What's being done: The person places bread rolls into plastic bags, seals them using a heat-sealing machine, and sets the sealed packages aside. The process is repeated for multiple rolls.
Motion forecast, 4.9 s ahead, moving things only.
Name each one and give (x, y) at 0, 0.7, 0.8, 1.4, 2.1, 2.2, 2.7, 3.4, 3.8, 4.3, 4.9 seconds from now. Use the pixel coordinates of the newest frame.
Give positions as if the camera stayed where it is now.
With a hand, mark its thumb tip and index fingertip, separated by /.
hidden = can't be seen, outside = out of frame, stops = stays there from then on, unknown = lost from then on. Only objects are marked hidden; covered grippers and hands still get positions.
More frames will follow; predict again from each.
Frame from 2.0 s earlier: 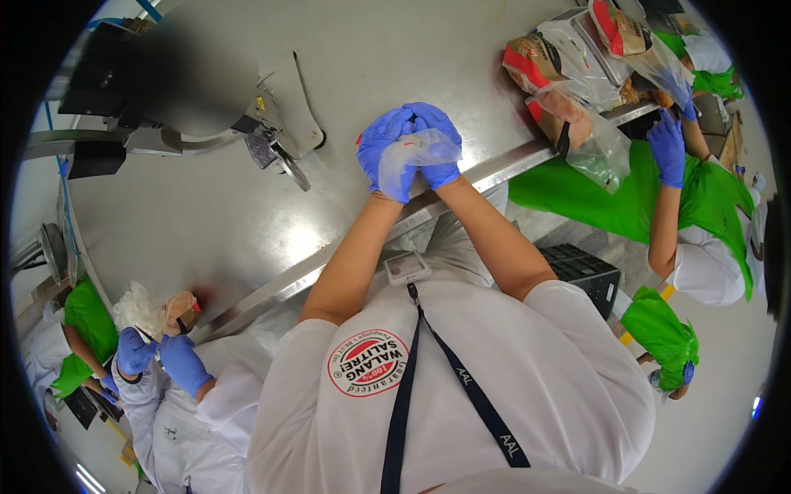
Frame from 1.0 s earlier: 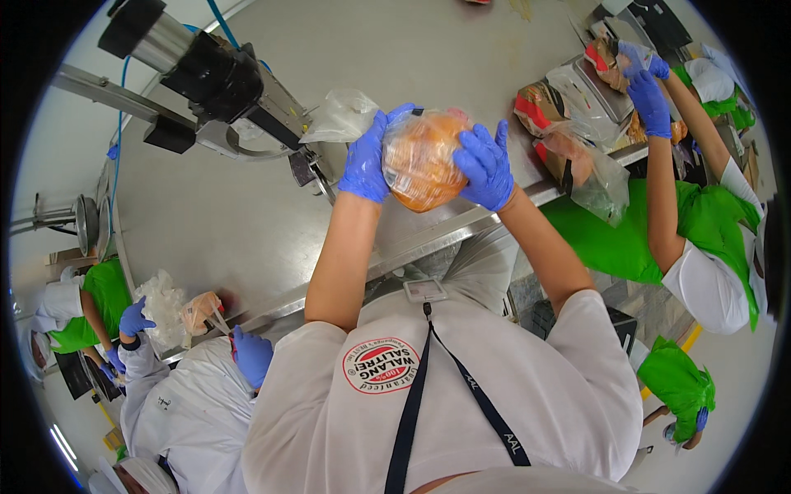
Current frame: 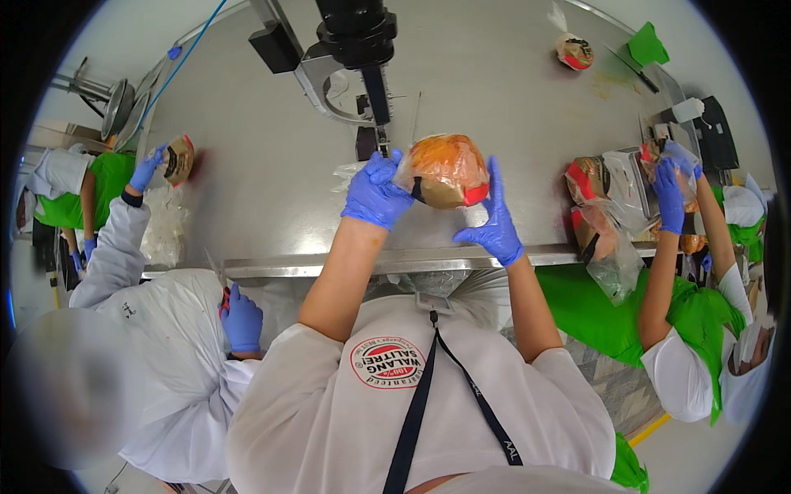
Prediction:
bagged round ham with red and gold label: (446, 170) (409, 169) (409, 153) (407, 147) (291, 198) (254, 202) (271, 187) stops
bagged round ham with red and gold label: (596, 236) (596, 236) (596, 236) (596, 236) (596, 236) (596, 236) (575, 216) (473, 219) (470, 222) (467, 220) (453, 218)
left hand: (410, 174)/(412, 161) (374, 146)/(376, 153) (372, 141)/(373, 143) (371, 137)/(371, 141) (225, 169)/(230, 177) (210, 177)/(214, 181) (322, 174)/(323, 162) (463, 228)/(445, 196) (485, 195)/(482, 187) (446, 168)/(448, 179) (506, 199)/(506, 182)
right hand: (455, 229)/(482, 159) (440, 151)/(426, 146) (439, 136)/(429, 130) (438, 132)/(422, 134) (604, 215)/(621, 230) (618, 255)/(633, 277) (597, 191)/(589, 196) (518, 229)/(529, 210) (499, 251)/(496, 248) (496, 232)/(495, 217) (488, 222)/(485, 211)

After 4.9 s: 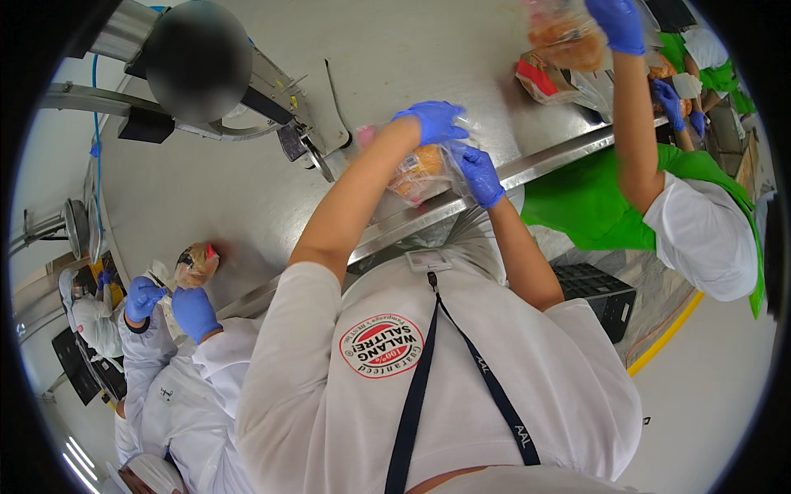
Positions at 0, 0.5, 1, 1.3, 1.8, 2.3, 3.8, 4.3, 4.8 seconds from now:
bagged round ham with red and gold label: (414, 170) (396, 159) (406, 137) (419, 131) (413, 129) (410, 138) (401, 151) (405, 141) (424, 137)
left hand: (462, 129)/(455, 110) (401, 82)/(415, 99) (335, 96)/(359, 99) (343, 99)/(363, 104) (409, 126)/(390, 99) (411, 106)/(413, 104) (391, 140)/(390, 129) (353, 119)/(362, 130) (354, 85)/(357, 103)
right hand: (453, 159)/(445, 148) (421, 157)/(414, 150) (446, 117)/(434, 114) (442, 134)/(446, 72) (402, 109)/(398, 102) (400, 149)/(406, 120) (402, 136)/(402, 127) (409, 172)/(428, 112) (432, 179)/(453, 97)

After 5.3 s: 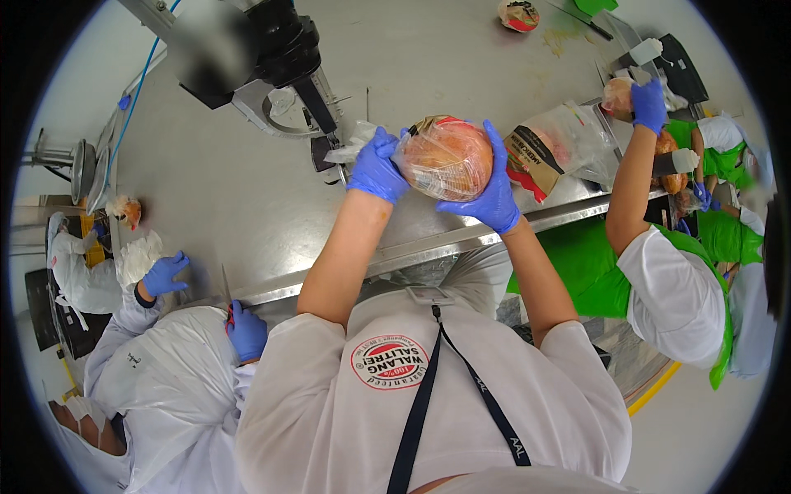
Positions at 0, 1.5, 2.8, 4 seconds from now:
bagged round ham with red and gold label: (445, 158) (374, 134) (387, 121) (199, 226)
left hand: (377, 127)/(393, 136) (334, 143)/(335, 143) (334, 141)/(345, 150) (277, 194)/(273, 176)
right hand: (448, 201)/(486, 128) (403, 135)/(398, 116) (371, 134)/(363, 116) (540, 115)/(558, 121)

